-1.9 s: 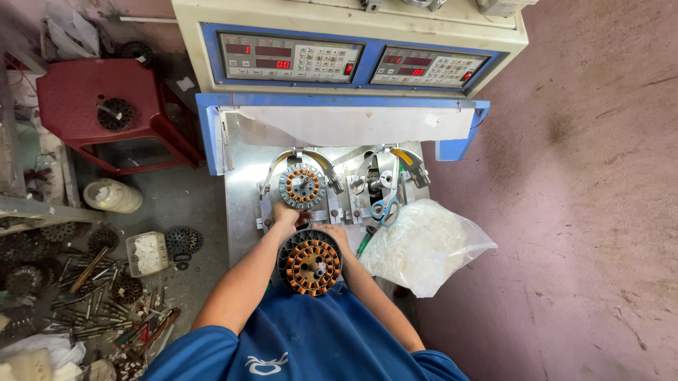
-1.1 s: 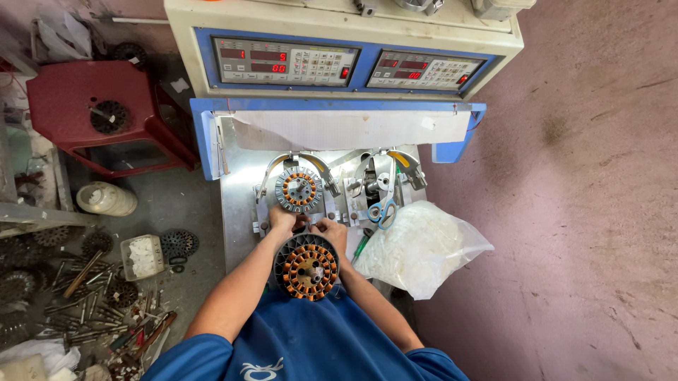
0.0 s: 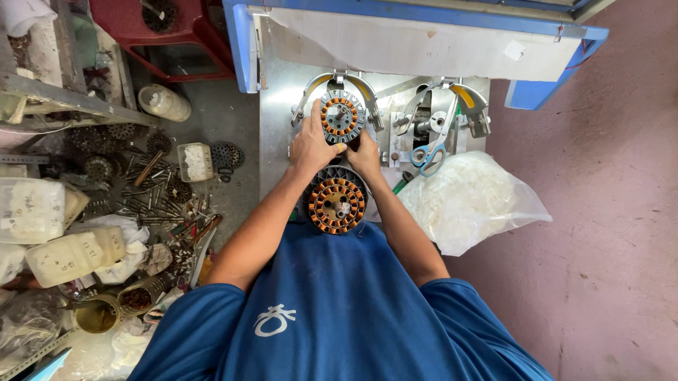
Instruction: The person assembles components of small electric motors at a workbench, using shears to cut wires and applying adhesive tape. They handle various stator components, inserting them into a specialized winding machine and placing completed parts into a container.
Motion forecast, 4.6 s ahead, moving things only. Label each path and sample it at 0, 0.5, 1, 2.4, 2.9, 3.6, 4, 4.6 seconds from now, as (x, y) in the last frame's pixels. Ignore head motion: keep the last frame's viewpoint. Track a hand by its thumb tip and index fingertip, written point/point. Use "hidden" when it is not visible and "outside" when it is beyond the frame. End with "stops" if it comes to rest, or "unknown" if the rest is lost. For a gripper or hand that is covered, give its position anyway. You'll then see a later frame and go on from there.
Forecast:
small silver stator with copper windings: (340, 116) (341, 125) (338, 127) (330, 125) stops
left hand: (346, 149)/(314, 98) (345, 155)/(316, 106) (342, 157)/(316, 108) (334, 156)/(307, 107) (333, 156)/(305, 108) stops
right hand: (344, 144)/(352, 129) (337, 132)/(338, 122) (334, 128)/(335, 120) (324, 129)/(327, 119) (325, 128)/(325, 121) (323, 130)/(325, 122) stops

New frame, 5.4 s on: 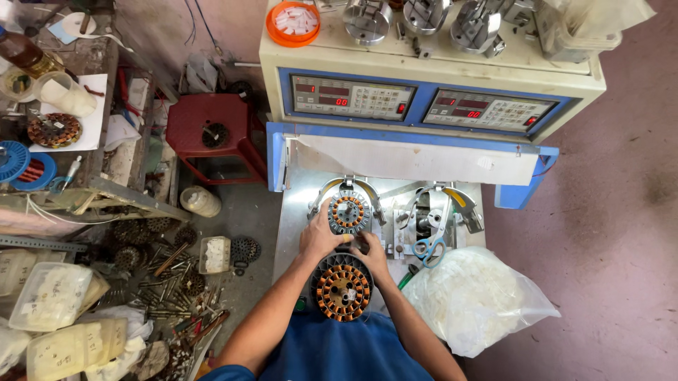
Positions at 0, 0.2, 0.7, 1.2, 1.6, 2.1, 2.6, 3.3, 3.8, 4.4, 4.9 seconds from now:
small silver stator with copper windings: (349, 212) (349, 206) (370, 186) (370, 186) (370, 186) (370, 186) (370, 186) (372, 177) (373, 170) (366, 167) (366, 167)
left hand: (352, 238)/(327, 196) (349, 233)/(324, 195) (323, 263)/(310, 257) (314, 269)/(321, 261) (320, 266)/(321, 258) (319, 263)/(321, 253) (319, 267)/(318, 253) (369, 207)/(357, 175) (369, 202)/(355, 173) (324, 224)/(313, 223) (321, 261)/(312, 247)
right hand: (351, 247)/(358, 230) (367, 246)/(367, 233) (386, 196)/(384, 187) (378, 167)/(375, 157) (396, 196)/(396, 193) (395, 220)/(395, 217) (397, 220)/(396, 218) (381, 203)/(382, 203) (378, 202)/(378, 203) (379, 202)/(381, 204) (386, 206)/(387, 208)

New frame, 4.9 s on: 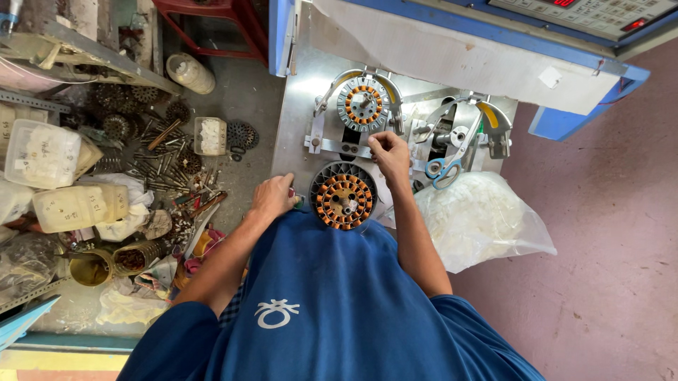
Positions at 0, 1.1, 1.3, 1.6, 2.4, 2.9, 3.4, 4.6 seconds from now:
left hand: (299, 201)/(288, 187) (296, 198)/(289, 190) (298, 197)/(291, 188) (302, 189)/(296, 178) (354, 150)/(354, 146) (358, 133)/(360, 133) (360, 129)/(363, 126) (357, 129)/(352, 119)
right hand: (369, 138)/(370, 140) (368, 134)/(372, 129) (367, 135)/(369, 132) (382, 142)/(389, 132) (368, 161)/(371, 158) (374, 151)/(376, 148) (376, 153)/(378, 149) (374, 147)/(372, 147)

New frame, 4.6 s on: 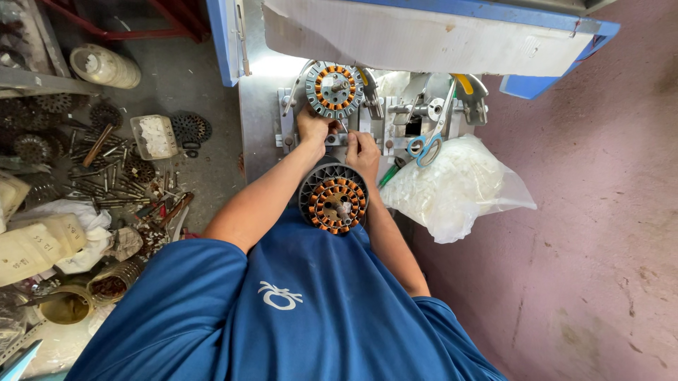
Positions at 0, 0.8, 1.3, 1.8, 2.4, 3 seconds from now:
left hand: (333, 114)/(327, 103) (322, 116)/(324, 111) (314, 115)/(316, 114) (316, 116)/(317, 114) (255, 204)/(238, 196) (233, 203)/(239, 180)
right hand: (351, 135)/(349, 135) (340, 145)/(337, 149) (330, 146)/(335, 143) (336, 142)/(331, 150) (335, 173)/(335, 171) (342, 176)/(343, 177)

